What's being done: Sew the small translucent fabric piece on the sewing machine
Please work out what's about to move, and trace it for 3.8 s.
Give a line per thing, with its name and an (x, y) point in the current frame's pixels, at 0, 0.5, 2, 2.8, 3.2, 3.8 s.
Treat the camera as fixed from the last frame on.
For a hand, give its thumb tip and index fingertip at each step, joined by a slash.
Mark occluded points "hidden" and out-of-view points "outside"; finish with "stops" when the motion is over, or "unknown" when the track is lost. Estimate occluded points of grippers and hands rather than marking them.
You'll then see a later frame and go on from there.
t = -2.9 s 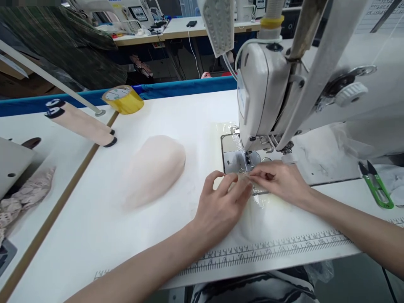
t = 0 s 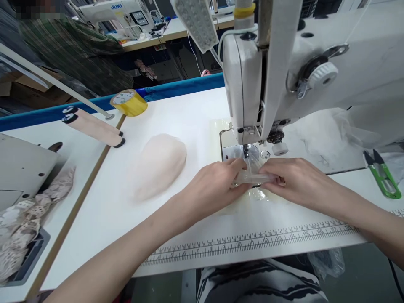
small translucent fabric piece: (251, 175) (251, 161) (248, 158) (245, 157) (244, 157) (242, 152)
left hand: (246, 179)/(246, 174) (247, 165)/(239, 178) (241, 172)/(249, 164) (242, 177)/(248, 170) (241, 174)/(249, 168) (239, 168)/(249, 162)
right hand: (265, 177)/(265, 183) (264, 158)/(262, 160) (262, 160)/(256, 164) (261, 165)/(254, 168) (263, 164)/(254, 169) (261, 161)/(253, 160)

